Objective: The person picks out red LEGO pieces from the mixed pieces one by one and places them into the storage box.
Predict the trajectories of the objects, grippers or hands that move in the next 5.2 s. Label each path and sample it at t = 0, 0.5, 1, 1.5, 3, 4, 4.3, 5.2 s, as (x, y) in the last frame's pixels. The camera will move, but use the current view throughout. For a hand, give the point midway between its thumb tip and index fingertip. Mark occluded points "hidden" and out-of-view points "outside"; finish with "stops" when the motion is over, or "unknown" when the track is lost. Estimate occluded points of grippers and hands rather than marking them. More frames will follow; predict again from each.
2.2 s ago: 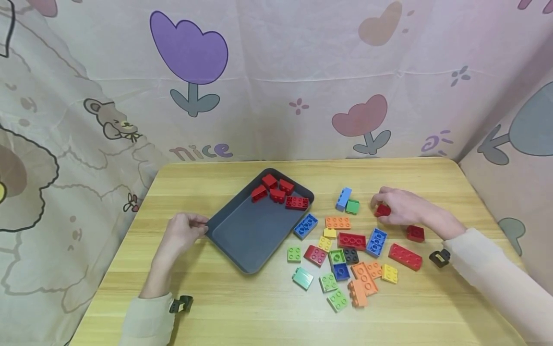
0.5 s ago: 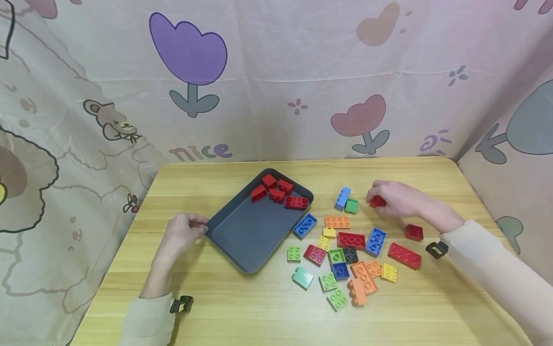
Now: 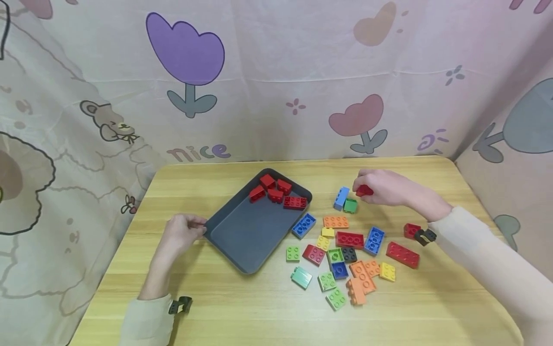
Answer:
small red LEGO brick: (364, 190) (344, 186) (322, 183) (302, 185) (262, 205) (259, 208) (259, 208) (262, 204)
right hand: (355, 198) (335, 194) (313, 191) (292, 193) (253, 211) (251, 212) (249, 211) (250, 204)

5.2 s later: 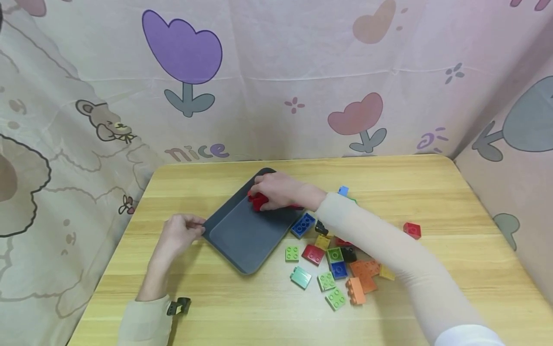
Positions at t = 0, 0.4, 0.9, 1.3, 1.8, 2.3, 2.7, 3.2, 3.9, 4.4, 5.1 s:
long red LEGO brick: (343, 242) (343, 242) (343, 242) (343, 242) (343, 242) (343, 242) (343, 242) (343, 242) (348, 239) (348, 237) (347, 225)
right hand: (249, 204) (256, 199) (273, 198) (291, 202) (312, 207) (327, 222) (335, 232) (339, 238) (338, 243) (339, 241) (337, 229)

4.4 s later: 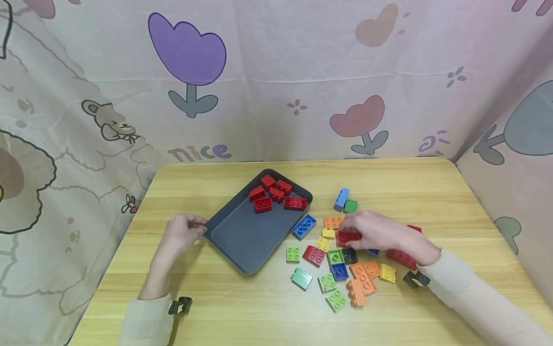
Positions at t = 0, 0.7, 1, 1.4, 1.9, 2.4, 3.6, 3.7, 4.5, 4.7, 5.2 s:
long red LEGO brick: (349, 237) (348, 226) (343, 220) (332, 217) (315, 213) (300, 208) (275, 217) stops
right hand: (340, 242) (338, 230) (333, 226) (322, 223) (305, 219) (289, 213) (266, 221) (266, 222) (264, 222) (264, 221) (262, 216)

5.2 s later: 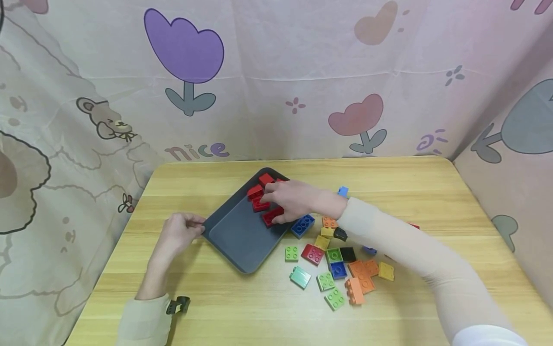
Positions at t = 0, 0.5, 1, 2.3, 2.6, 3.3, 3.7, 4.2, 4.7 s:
red rounded LEGO brick: (313, 254) (313, 254) (313, 254) (311, 252) (311, 252) (308, 254) (307, 254) (306, 251) (305, 245)
right hand: (261, 215) (271, 215) (289, 227) (307, 261) (307, 261) (300, 261) (300, 261) (302, 257) (303, 251)

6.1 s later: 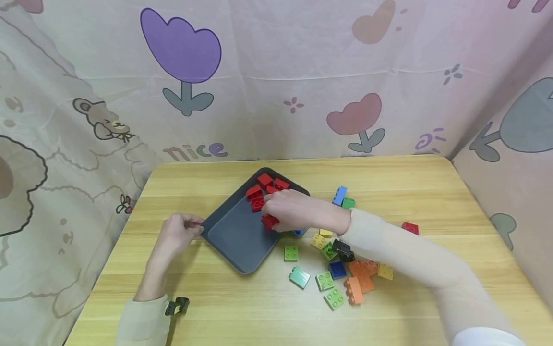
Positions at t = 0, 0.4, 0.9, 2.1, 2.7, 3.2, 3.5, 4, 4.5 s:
red rounded LEGO brick: (270, 222) (257, 218) (245, 217) (236, 213) (236, 212) (237, 212) (240, 206) stops
right hand: (264, 226) (250, 225) (238, 222) (229, 213) (230, 210) (229, 211) (230, 211) (235, 208) (252, 203)

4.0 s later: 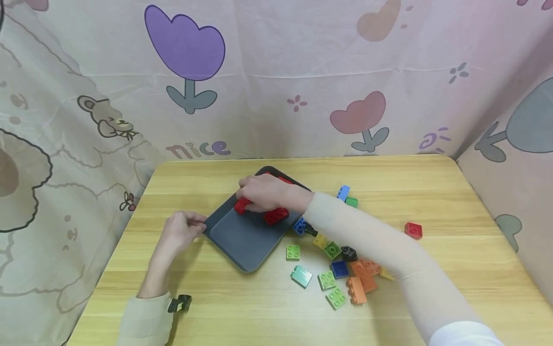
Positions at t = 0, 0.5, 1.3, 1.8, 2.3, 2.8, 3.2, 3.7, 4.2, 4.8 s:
right hand: (237, 206) (255, 202) (299, 199) (328, 199) (352, 201) (378, 212) (391, 224) (398, 233) stops

